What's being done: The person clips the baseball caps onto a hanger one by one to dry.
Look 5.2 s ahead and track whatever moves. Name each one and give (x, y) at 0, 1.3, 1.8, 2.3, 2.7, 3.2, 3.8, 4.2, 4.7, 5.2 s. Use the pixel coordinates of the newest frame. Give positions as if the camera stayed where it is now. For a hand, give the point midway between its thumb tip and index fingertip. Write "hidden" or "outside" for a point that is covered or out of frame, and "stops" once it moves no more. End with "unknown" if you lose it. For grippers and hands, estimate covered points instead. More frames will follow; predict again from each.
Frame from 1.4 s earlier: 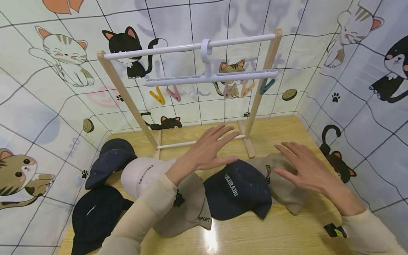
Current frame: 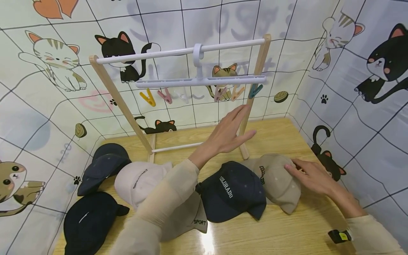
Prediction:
beige baseball cap: (275, 181) (279, 182) (287, 180) (284, 158) (281, 150) (264, 142) (248, 142) (243, 142) (241, 140) (238, 138)
lavender hanger with colored clips: (201, 81) (201, 81) (202, 83) (200, 81) (200, 81) (191, 81) (182, 83) (178, 84) stops
left hand: (255, 117) (262, 93) (264, 94) (265, 98) (263, 99) (254, 100) (243, 103) (241, 102) (240, 101) (239, 99)
right hand: (289, 164) (291, 169) (292, 160) (292, 141) (288, 132) (275, 124) (260, 121) (255, 120) (248, 117) (245, 116)

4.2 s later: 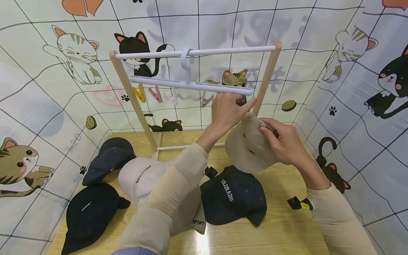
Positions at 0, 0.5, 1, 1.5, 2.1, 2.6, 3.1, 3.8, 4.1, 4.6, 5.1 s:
beige baseball cap: (251, 145) (248, 142) (246, 140) (244, 141) (244, 141) (242, 141) (243, 140) (246, 140) (244, 139) (242, 139) (240, 139)
right hand: (262, 125) (256, 122) (253, 121) (250, 122) (250, 121) (249, 119) (249, 119) stops

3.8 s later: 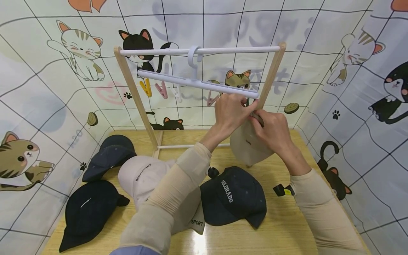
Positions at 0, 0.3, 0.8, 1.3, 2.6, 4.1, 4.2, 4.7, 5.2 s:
beige baseball cap: (249, 141) (249, 141) (245, 141) (243, 141) (246, 145) (235, 146) stops
left hand: (251, 106) (253, 106) (253, 105) (252, 107) (250, 111) (240, 130) (239, 133) (244, 155) (252, 177)
right hand: (254, 118) (254, 118) (254, 117) (253, 117) (262, 130) (257, 148) (256, 148) (256, 145) (255, 138)

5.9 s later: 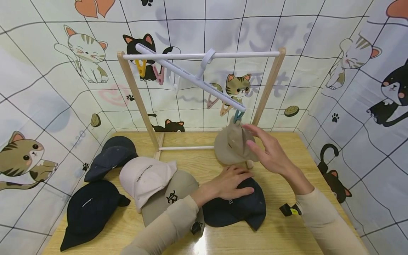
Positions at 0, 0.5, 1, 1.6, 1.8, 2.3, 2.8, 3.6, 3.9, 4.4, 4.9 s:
navy COLORADO baseball cap: (237, 203) (235, 202) (233, 202) (233, 200) (232, 199) (229, 196) (226, 193) (224, 192) (224, 192) (224, 191) (221, 185)
left hand: (257, 182) (257, 181) (255, 181) (251, 178) (248, 178) (240, 174) (235, 171) (231, 169) (231, 168) (229, 168) (226, 167)
right hand: (249, 134) (245, 129) (241, 126) (240, 124) (239, 123) (235, 119) (230, 113) (231, 109) stops

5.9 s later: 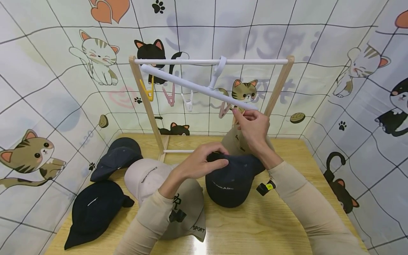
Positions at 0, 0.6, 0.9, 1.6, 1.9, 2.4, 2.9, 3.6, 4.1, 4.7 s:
navy COLORADO baseball cap: (231, 178) (231, 170) (232, 164) (231, 158) (233, 157) (231, 156) (231, 156) (232, 155) (230, 153) (229, 149)
left hand: (231, 161) (232, 151) (234, 145) (229, 136) (230, 135) (230, 133) (229, 129) (231, 125) (231, 124) (230, 120)

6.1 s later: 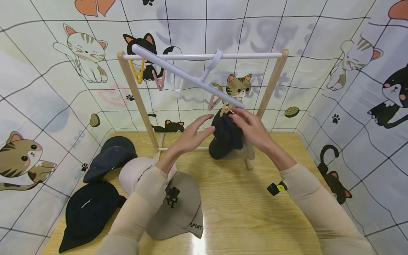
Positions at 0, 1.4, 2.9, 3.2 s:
left hand: (216, 121) (209, 183) (206, 187) (206, 186)
right hand: (235, 112) (226, 121) (216, 108) (216, 105)

